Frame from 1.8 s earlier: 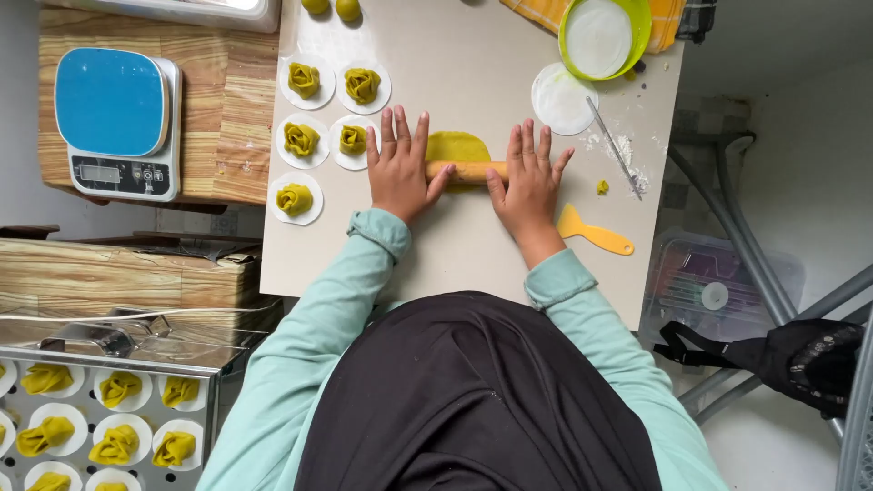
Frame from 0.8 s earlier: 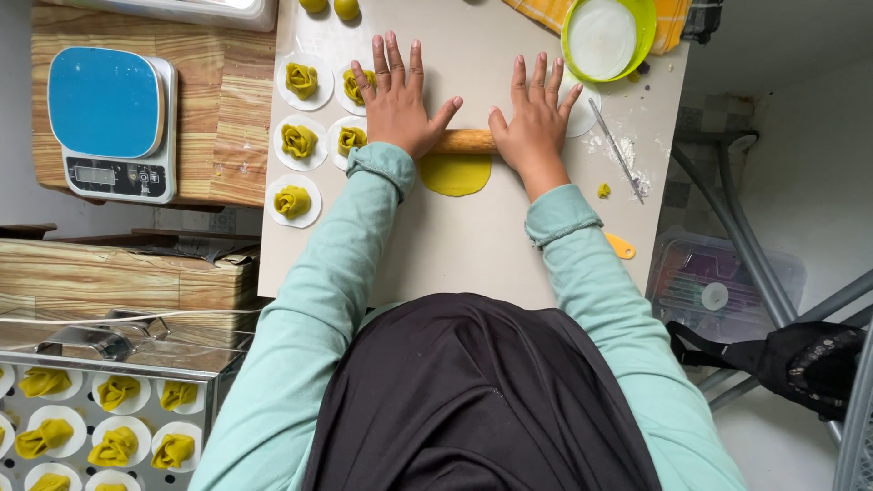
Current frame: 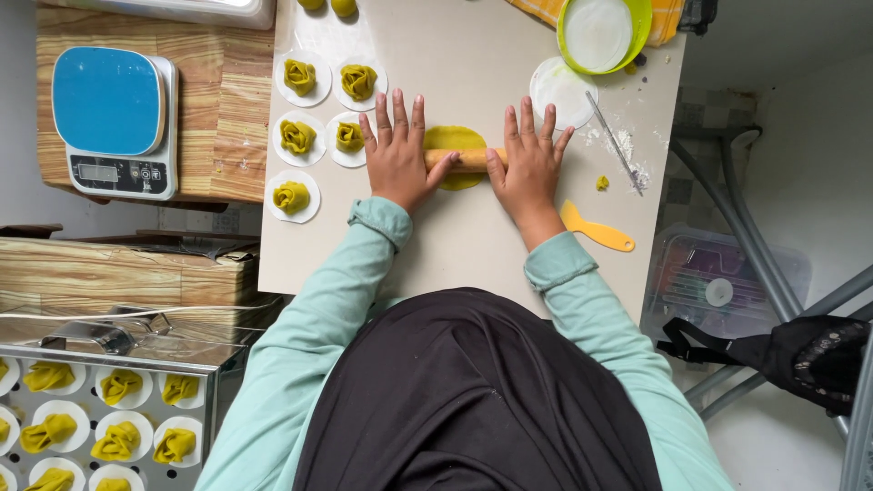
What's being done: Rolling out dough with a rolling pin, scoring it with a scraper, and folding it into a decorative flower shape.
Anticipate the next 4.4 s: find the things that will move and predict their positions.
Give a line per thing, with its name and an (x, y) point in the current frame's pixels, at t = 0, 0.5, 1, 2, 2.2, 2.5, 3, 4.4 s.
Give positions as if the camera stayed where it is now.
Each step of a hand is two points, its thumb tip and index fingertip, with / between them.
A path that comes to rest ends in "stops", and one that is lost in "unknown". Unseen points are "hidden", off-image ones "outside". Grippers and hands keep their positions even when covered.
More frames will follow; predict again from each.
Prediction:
wooden rolling pin: (462, 161) (469, 179) (488, 126) (489, 95) stops
left hand: (459, 152)/(419, 96) (453, 191)/(427, 137) (458, 195)/(435, 138) (466, 197)/(434, 137) (463, 197)/(440, 133) (461, 195)/(442, 134) (458, 197)/(447, 131) (450, 137)/(450, 130)
right hand: (490, 149)/(509, 109) (482, 197)/(500, 164) (507, 168)/(533, 145) (474, 157)/(467, 134) (463, 154)/(461, 128) (459, 154)/(462, 129) (458, 153)/(454, 130) (465, 137)/(465, 133)

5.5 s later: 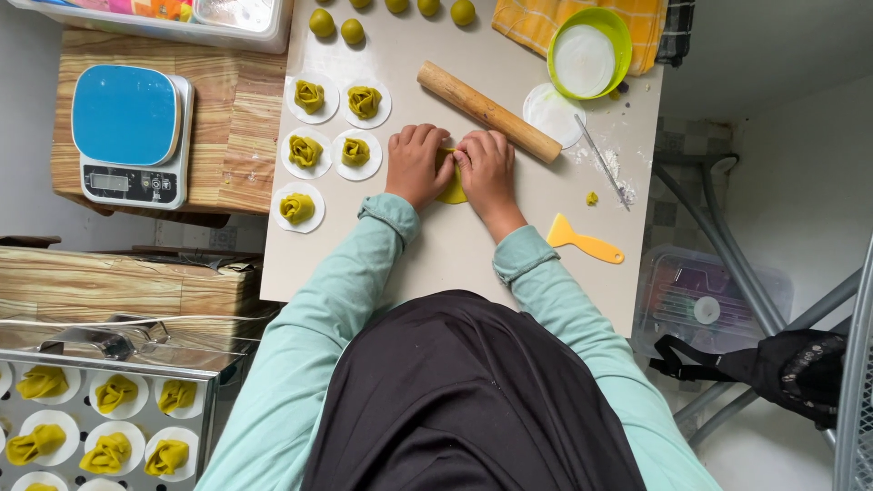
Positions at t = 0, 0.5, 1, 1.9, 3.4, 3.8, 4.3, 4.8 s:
flat yellow dough sheet: (452, 177) (453, 178) (449, 187) (443, 197) (446, 190) (449, 189) (440, 185) (442, 189)
left hand: (449, 156)/(444, 143) (449, 160)/(446, 157) (436, 182)/(436, 177) (422, 184)/(427, 177) (428, 182)/(422, 151) (456, 216)/(439, 171) (457, 213)/(450, 209) (467, 232)/(458, 187)
right hand: (454, 153)/(461, 154) (452, 165)/(460, 164) (441, 187)/(447, 157) (474, 197)/(467, 193) (485, 164)/(484, 144) (475, 188)/(482, 165) (459, 174)/(465, 172) (471, 174)/(469, 160)

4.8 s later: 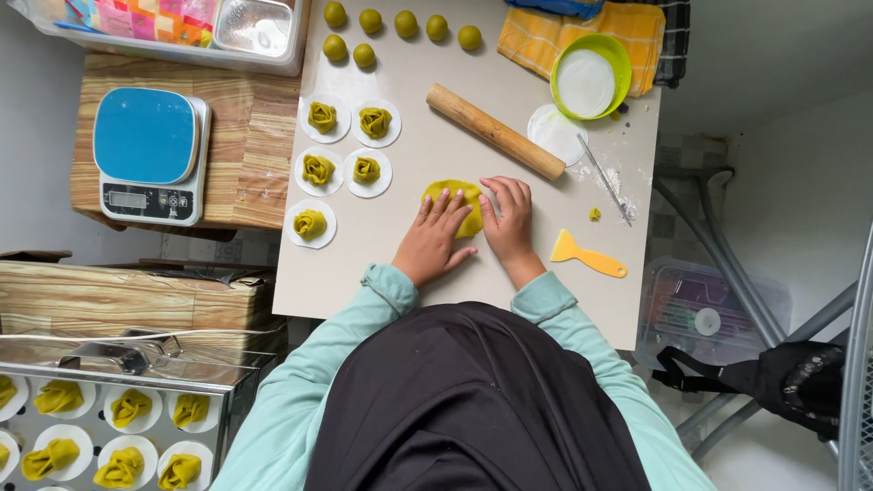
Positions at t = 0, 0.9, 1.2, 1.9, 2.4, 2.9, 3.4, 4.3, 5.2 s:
wooden rolling pin: (496, 132) (496, 132) (496, 132) (496, 132) (496, 132) (480, 160) (468, 231) (460, 244) (497, 142)
left hand: (478, 249)/(470, 206) (488, 261)/(480, 206) (486, 273)/(483, 221) (482, 283)/(469, 233) (475, 280)/(469, 235) (438, 238)/(429, 202) (440, 214)/(431, 178) (448, 213)/(438, 178) (458, 238)/(440, 186)
right hand: (483, 194)/(481, 181) (481, 196)/(473, 179) (485, 194)/(477, 178) (485, 194)/(475, 180) (521, 188)/(522, 170) (493, 187)/(499, 155) (477, 251)/(480, 218) (471, 270)/(480, 236) (502, 172)/(513, 142)

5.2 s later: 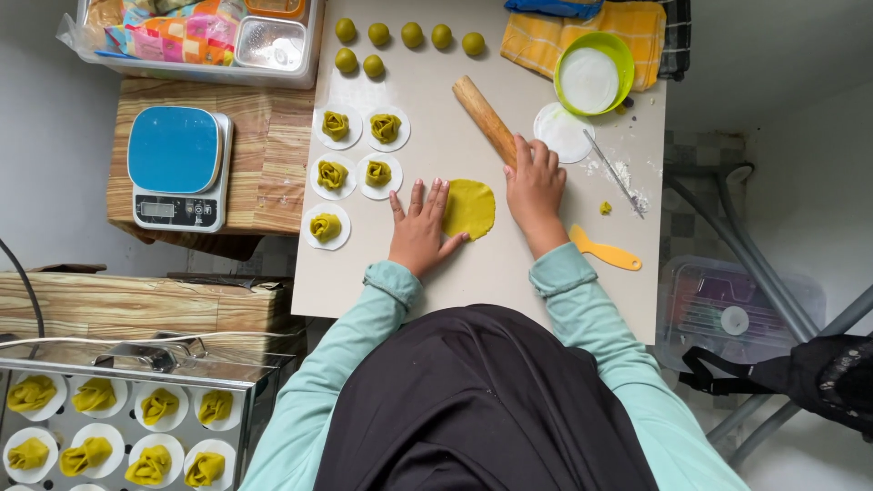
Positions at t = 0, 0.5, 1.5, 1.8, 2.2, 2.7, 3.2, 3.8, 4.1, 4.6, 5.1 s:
flat yellow dough sheet: (465, 209) (465, 209) (465, 209) (466, 207) (465, 207) (464, 203) (463, 198) (459, 195) (453, 194) (436, 190) (416, 177)
orange plastic scraper: (603, 251) (603, 251) (531, 247) (513, 241) (510, 231) (534, 221) (508, 197) (524, 221) (481, 245) (516, 237) (462, 226)
left hand: (467, 235)/(448, 184) (471, 234)/(451, 186) (484, 226)/(483, 192) (483, 229)/(476, 193) (486, 237)/(483, 197) (477, 224)/(478, 198) (474, 222)/(478, 197) (460, 214)/(472, 194) (448, 199)/(459, 184) (421, 181)/(428, 171) (397, 170)/(408, 154)
right hand: (508, 168)/(517, 139) (620, 255)/(637, 233) (550, 254)/(545, 247) (523, 244)/(518, 241) (525, 224)/(514, 219) (553, 217)/(543, 211) (521, 188)/(513, 185) (542, 212)/(534, 207) (497, 238)/(488, 233) (525, 243)/(525, 228) (471, 229)/(472, 219)

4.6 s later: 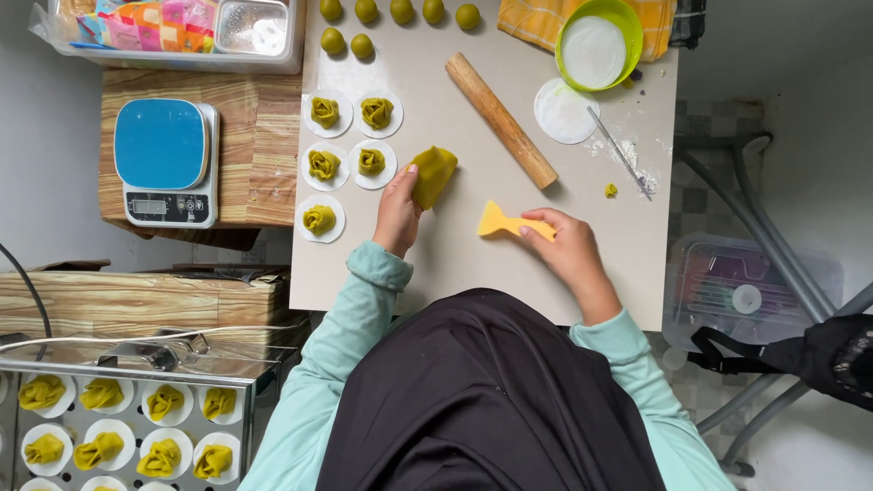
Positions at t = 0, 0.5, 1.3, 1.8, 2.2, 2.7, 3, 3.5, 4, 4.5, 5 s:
flat yellow dough sheet: (431, 176) (408, 164) (467, 184) (471, 187) (492, 200) (484, 198) (485, 196) (486, 207) (469, 202) stops
orange plastic scraper: (514, 225) (458, 214) (543, 221) (544, 221) (548, 225) (551, 219) stops
left hand: (414, 167)/(422, 156) (387, 158)/(398, 140) (453, 183)/(444, 156) (458, 168)/(455, 165) (463, 193)/(462, 165) (471, 189)/(459, 166) (469, 178)/(466, 169) (461, 190)/(467, 163) (497, 238)/(495, 200) (484, 224)/(483, 221) (477, 215)/(475, 203)
right hand: (524, 231)/(524, 215) (467, 217)/(468, 206) (555, 232)/(557, 218) (556, 233)/(559, 223) (557, 235)/(559, 224) (564, 233)/(567, 221) stops

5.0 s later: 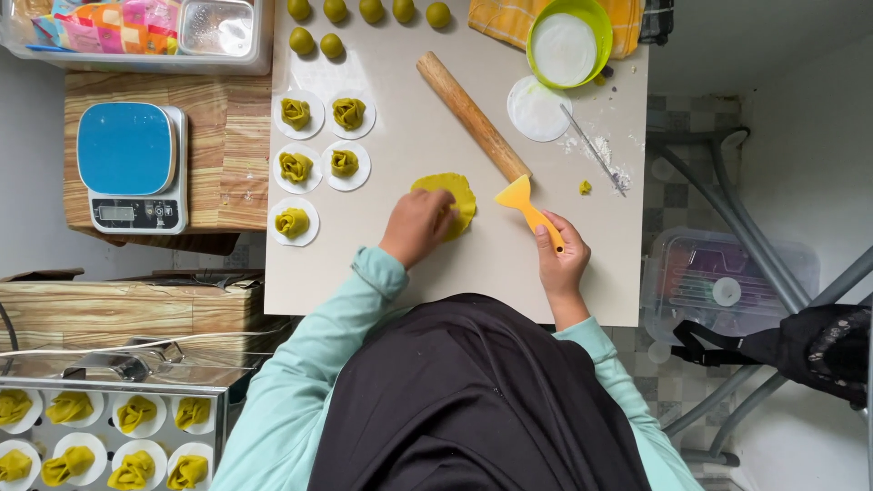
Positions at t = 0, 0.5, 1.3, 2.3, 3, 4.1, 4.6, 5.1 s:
flat yellow dough sheet: (446, 202) (444, 202) (443, 204) (451, 191) (439, 178) (443, 202) stops
left hand: (452, 214)/(449, 202) (457, 237)/(456, 232) (446, 240)/(445, 235) (449, 208)/(450, 200) (440, 169)/(447, 164) (466, 240)/(468, 234) (465, 235)/(464, 228) (451, 227)/(453, 225)

